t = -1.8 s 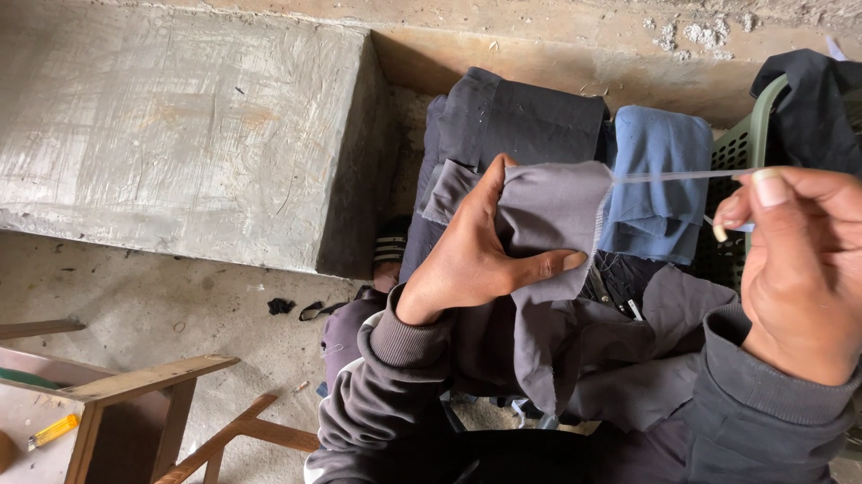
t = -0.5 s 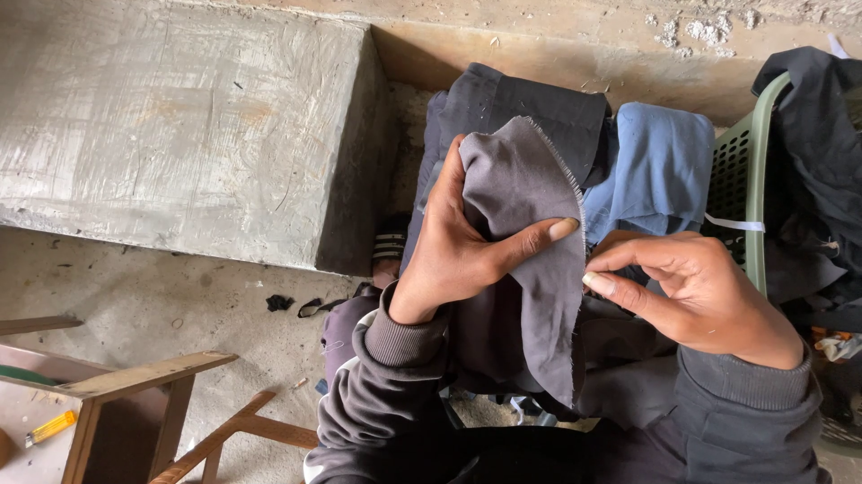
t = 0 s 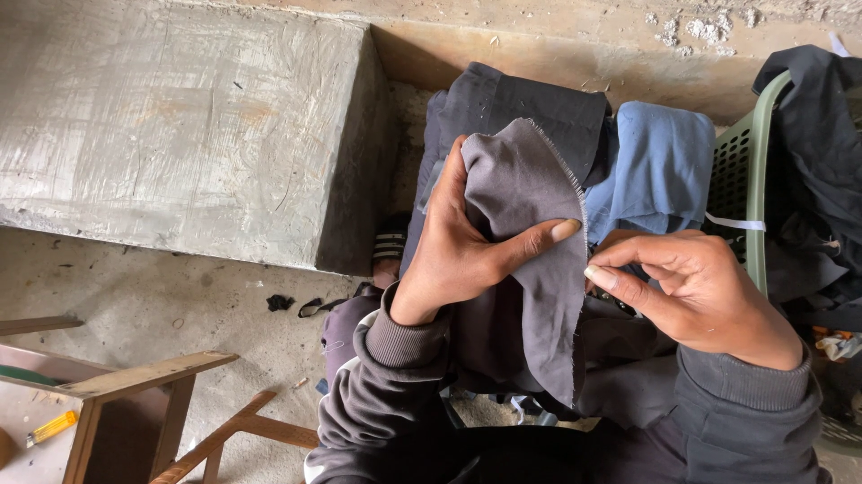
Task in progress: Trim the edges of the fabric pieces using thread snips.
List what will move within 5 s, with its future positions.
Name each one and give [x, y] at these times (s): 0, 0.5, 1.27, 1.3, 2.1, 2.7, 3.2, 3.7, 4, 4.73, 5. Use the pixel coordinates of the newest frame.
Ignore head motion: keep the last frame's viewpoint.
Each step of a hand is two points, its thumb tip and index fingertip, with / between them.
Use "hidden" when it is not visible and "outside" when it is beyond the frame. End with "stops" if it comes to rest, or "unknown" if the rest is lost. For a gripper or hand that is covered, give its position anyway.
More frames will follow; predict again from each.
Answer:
gray fabric piece with frayed edge: [535, 235] [530, 229] [532, 230] [532, 230] [531, 228] [526, 224] [531, 227] [541, 242] [543, 242] [543, 220] [552, 218]
left hand: [566, 227]/[518, 164] [563, 224]/[510, 174] [566, 224]/[514, 170] [565, 223]/[512, 173] [566, 223]/[512, 175] [562, 219]/[507, 174] [566, 222]/[515, 168] [576, 250]/[539, 188] [576, 254]/[546, 185] [577, 221]/[533, 164] [597, 228]/[534, 168]
right hand: [600, 283]/[589, 272] [614, 275]/[596, 276] [598, 274]/[586, 283] [599, 272]/[587, 284] [581, 275]/[580, 281] [614, 264]/[597, 264] [653, 239]/[637, 241] [608, 249]/[608, 245] [659, 221]/[660, 222] [684, 219]/[696, 163] [628, 245]/[631, 237]

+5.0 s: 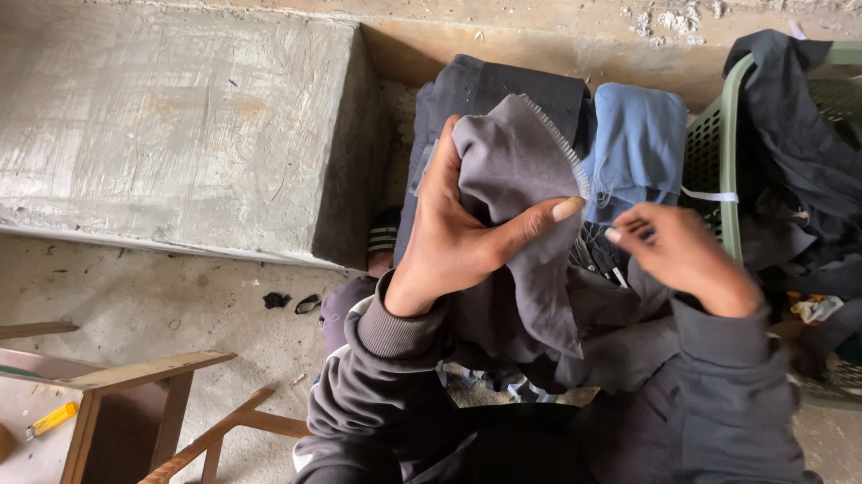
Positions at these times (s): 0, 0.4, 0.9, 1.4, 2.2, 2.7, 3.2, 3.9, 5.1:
gray fabric piece with frayed edge: [528, 202] [519, 240] [504, 274] [529, 283] [547, 311] [561, 313] [576, 299] [594, 295] [571, 280]
metal thread snips: [614, 274] [636, 281] [665, 289] [719, 422] [749, 312] [744, 270] [755, 266] [751, 273] [653, 289]
left hand: [567, 209]/[511, 159] [566, 245]/[484, 201] [566, 291]/[475, 237] [532, 298]/[457, 264] [563, 286]/[592, 204] [582, 282]/[590, 261] [597, 241]/[579, 250] [627, 256]/[602, 214] [607, 298]/[556, 259]
right hand: [611, 239]/[614, 232] [597, 252]/[610, 242] [679, 206]/[673, 221] [615, 295]/[637, 287] [653, 260]/[660, 248] [679, 268]/[672, 253] [692, 254]/[685, 234] [685, 250]/[688, 234] [706, 282]/[643, 261]

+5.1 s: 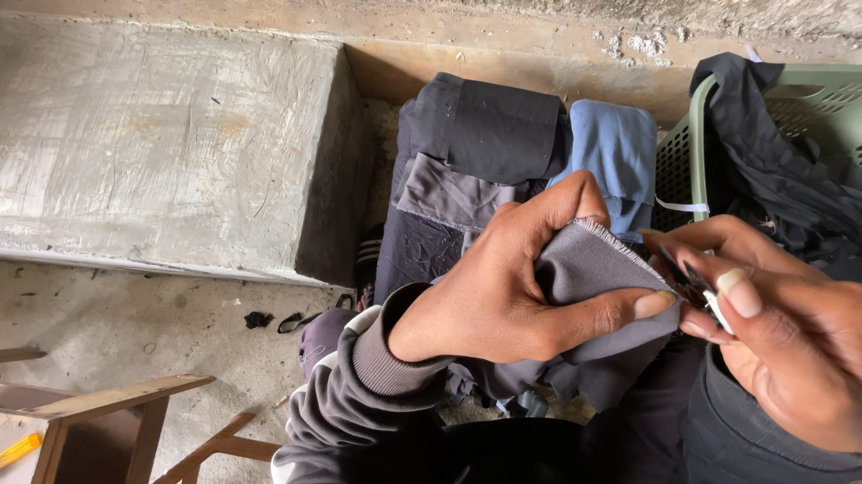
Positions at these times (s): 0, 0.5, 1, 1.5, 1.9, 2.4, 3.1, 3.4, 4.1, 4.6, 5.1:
metal thread snips: [706, 293] [677, 291] [674, 289] [672, 287] [670, 286] [670, 284] stops
right hand: [724, 287]/[655, 267] [697, 300]/[652, 269] [695, 292]/[647, 276] [690, 294]/[640, 274] [685, 292]/[642, 269] [687, 292]/[641, 276] [688, 290]/[640, 277] [684, 293]/[640, 271] stops

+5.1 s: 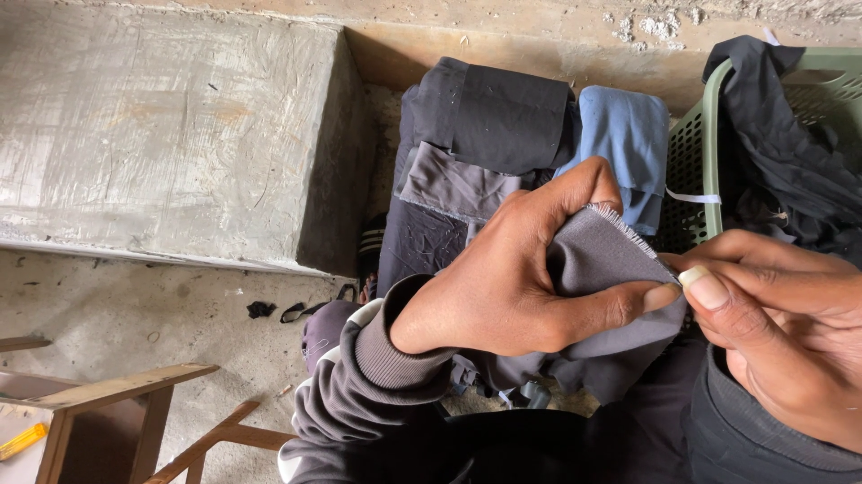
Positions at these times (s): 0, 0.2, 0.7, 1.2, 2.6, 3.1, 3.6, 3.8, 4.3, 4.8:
gray fabric piece with frayed edge: [613, 273] [610, 270] [613, 275] [614, 275] [616, 276] [611, 280] [624, 308] [621, 297] [627, 285] [621, 282]
metal thread snips: [675, 273] [674, 265] [674, 275] [671, 273] [669, 269] [736, 276] [806, 306] [797, 305] [723, 288] [686, 283]
left hand: [657, 296]/[602, 247] [658, 291]/[603, 247] [656, 294]/[606, 249] [661, 298]/[611, 248] [664, 298]/[611, 251] [656, 280]/[595, 235] [631, 279]/[548, 262] [663, 292]/[619, 256] [665, 299]/[596, 267] [672, 302]/[605, 267]
right hand: [697, 286]/[652, 256] [705, 280]/[657, 257] [697, 279]/[658, 274] [693, 278]/[658, 280] [688, 272]/[658, 270] [672, 292]/[670, 274] [723, 309]/[728, 287] [718, 310]/[722, 291] [760, 295]/[676, 240] [711, 283]/[710, 345]

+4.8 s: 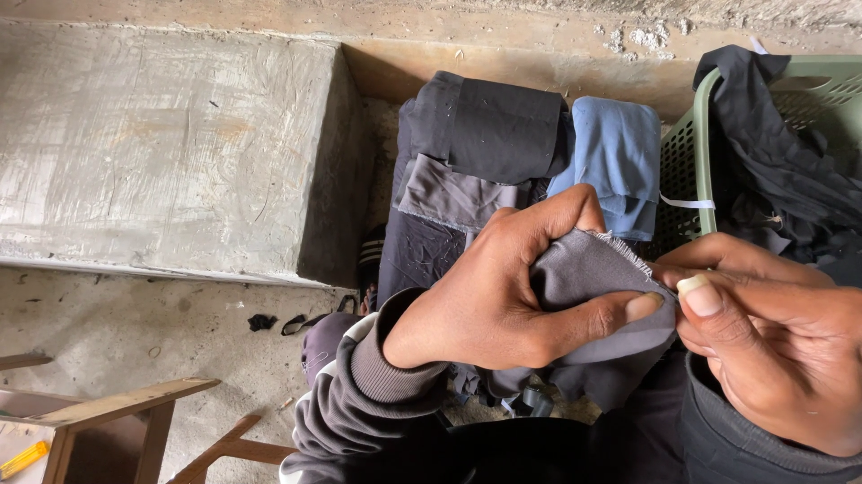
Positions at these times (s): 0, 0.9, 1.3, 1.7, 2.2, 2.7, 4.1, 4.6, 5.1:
metal thread snips: [671, 286] [666, 281] [665, 280] [663, 278] [659, 277] [659, 276] [660, 279] [660, 273] [710, 301]
left hand: [648, 305]/[584, 272] [647, 295]/[585, 265] [647, 296]/[584, 265] [646, 296]/[582, 265] [646, 295]/[586, 270] [647, 296]/[591, 267] [648, 301]/[593, 267] [651, 300]/[597, 270] [635, 285]/[596, 268]
right hand: [693, 285]/[696, 347] [693, 281]/[712, 359] [688, 282]/[698, 353] [691, 281]/[682, 340] [683, 279]/[685, 338] [684, 277]/[699, 351] [684, 292]/[647, 292] [694, 284]/[658, 284] [629, 280]/[644, 271]

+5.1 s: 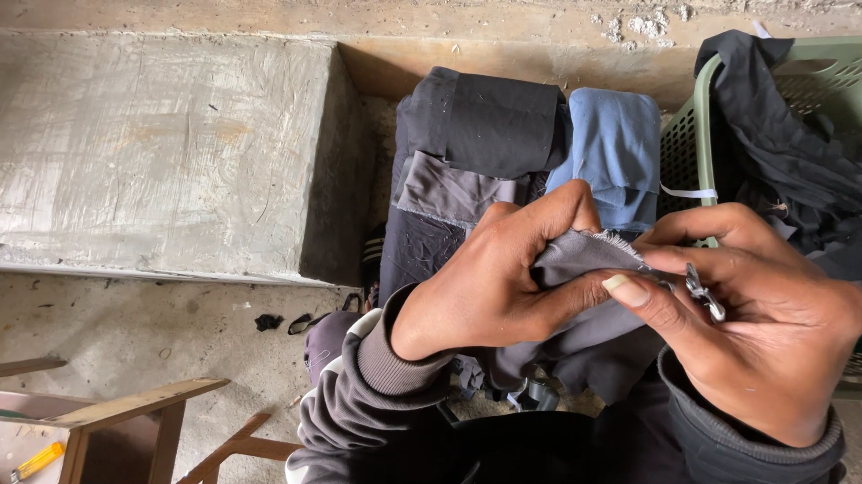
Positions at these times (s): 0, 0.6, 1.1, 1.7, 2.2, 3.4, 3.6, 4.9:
gray fabric piece with frayed edge: [593, 296] [602, 289] [599, 294] [579, 291] [580, 292] [568, 282] stops
metal thread snips: [702, 292] [757, 268] [729, 280] [732, 275] [772, 274] [645, 289] stops
left hand: [621, 277]/[582, 260] [630, 291]/[582, 262] [630, 291]/[588, 257] [629, 269]/[557, 242] [594, 238]/[557, 242] [611, 298]/[524, 260] stops
right hand: [620, 272]/[635, 263] [692, 274]/[688, 245] [656, 250]/[656, 271] [646, 284]/[652, 280] [686, 282]/[682, 276] [659, 296]/[626, 289] [657, 291]/[695, 353] [656, 287]/[664, 337]

